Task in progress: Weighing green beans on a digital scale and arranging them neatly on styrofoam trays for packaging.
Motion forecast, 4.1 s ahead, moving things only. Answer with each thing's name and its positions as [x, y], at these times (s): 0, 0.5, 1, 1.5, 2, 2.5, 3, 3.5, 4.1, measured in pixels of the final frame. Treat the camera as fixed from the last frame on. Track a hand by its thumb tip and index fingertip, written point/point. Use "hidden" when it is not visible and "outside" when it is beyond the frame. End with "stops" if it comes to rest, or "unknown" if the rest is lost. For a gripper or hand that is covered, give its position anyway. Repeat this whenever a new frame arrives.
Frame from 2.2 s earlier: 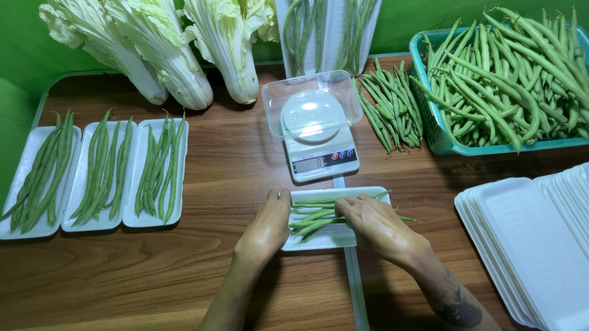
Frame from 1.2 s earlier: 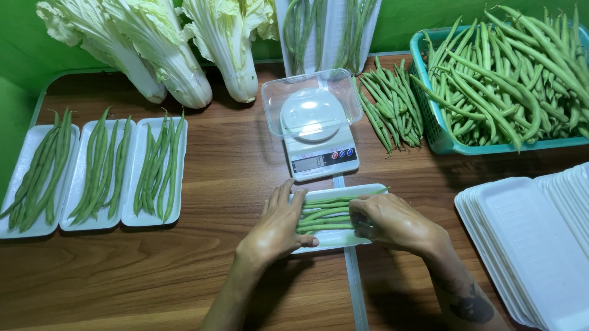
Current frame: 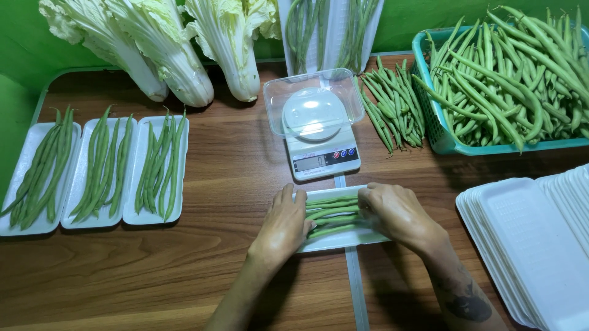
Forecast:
left hand: [312, 227]/[305, 203] [315, 242]/[309, 206] [320, 243]/[311, 203] [325, 257]/[324, 203] [325, 255]/[322, 207] [326, 256]/[321, 206] [329, 256]/[319, 206] [304, 220]/[298, 190] [342, 264]/[348, 205]
right hand: [369, 218]/[370, 214] [358, 225]/[352, 219] [377, 214]/[376, 212] [370, 226]/[368, 224] [378, 206]/[374, 205] [380, 212]/[378, 208] [367, 204]/[367, 196] [376, 204]/[376, 191] [380, 195]/[375, 193]

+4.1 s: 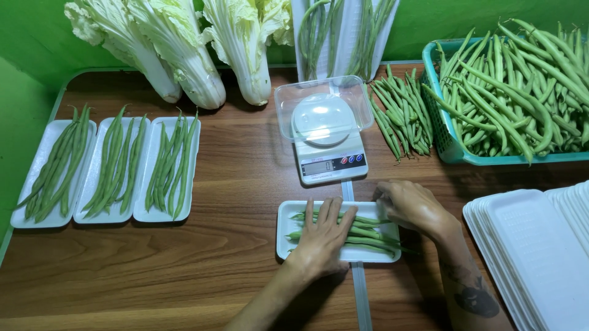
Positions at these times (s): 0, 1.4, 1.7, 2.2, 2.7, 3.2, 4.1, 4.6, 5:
white styrofoam tray: [339, 231] [225, 169] stops
bunch of green beans: [344, 231] [225, 163] stops
left hand: [346, 269]/[354, 210] [257, 160]/[213, 145] [257, 161]/[215, 147] [256, 162]/[215, 152] [255, 162]/[212, 152] [253, 160]/[211, 153] [222, 151]/[220, 146] [229, 161]/[225, 161] [227, 161]/[224, 163]
right hand: [386, 201]/[381, 200] [387, 193]/[400, 194] stops

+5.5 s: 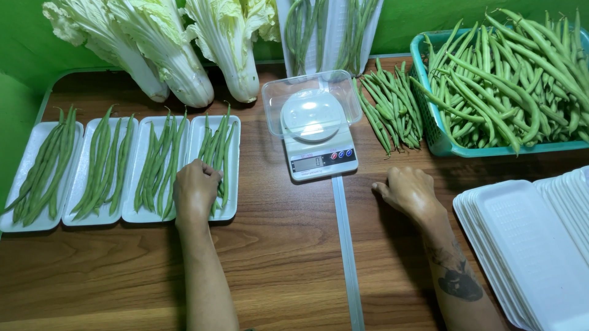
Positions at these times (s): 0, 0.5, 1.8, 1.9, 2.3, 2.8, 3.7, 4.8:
left hand: [217, 175]/[212, 178] [214, 180]/[214, 185] [221, 166]/[215, 168] [219, 166]/[214, 169] [217, 166]/[214, 167] [214, 169]/[217, 166] [226, 175]/[217, 164] [217, 175]/[221, 182]

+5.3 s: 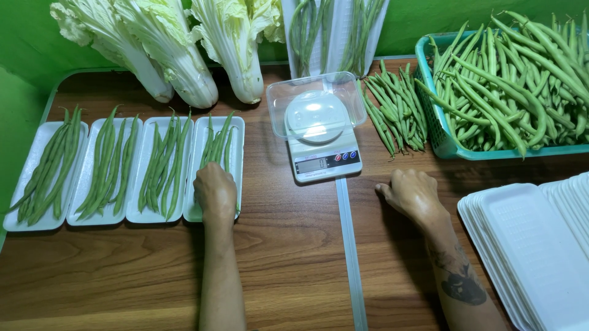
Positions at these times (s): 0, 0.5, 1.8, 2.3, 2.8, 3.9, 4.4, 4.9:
empty white styrofoam tray: [547, 257] [547, 257] [547, 257] [547, 257] [547, 264] [543, 219] [353, 233] [354, 233]
left hand: [222, 178]/[224, 184] [217, 172]/[210, 168] [239, 180]/[228, 165] [223, 187]/[228, 168] [225, 178]/[225, 164] [234, 172]/[224, 162] [233, 171]/[223, 161] [250, 166]/[238, 153]
right hand: [380, 188]/[396, 189] [381, 187]/[396, 188] [380, 188]/[395, 189] [403, 186]/[415, 172] [489, 244]/[516, 232] [522, 234]/[539, 225] [343, 254]/[336, 259] [450, 125]/[452, 116]

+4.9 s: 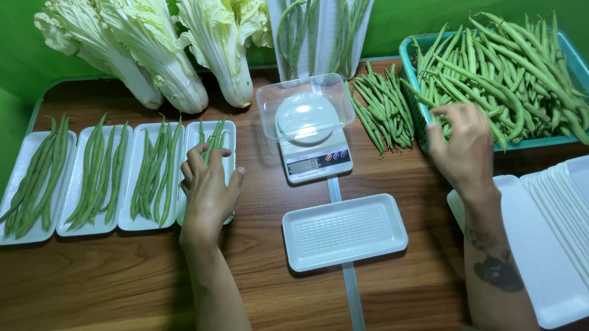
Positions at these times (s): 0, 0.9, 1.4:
long curved green bean: [436, 109] [474, 101] [354, 187]
left hand: [241, 170]/[229, 158] [292, 160]/[289, 145] [333, 160]/[344, 153]
right hand: [434, 123]/[435, 114] [466, 112]/[462, 101] [362, 206]/[353, 199]

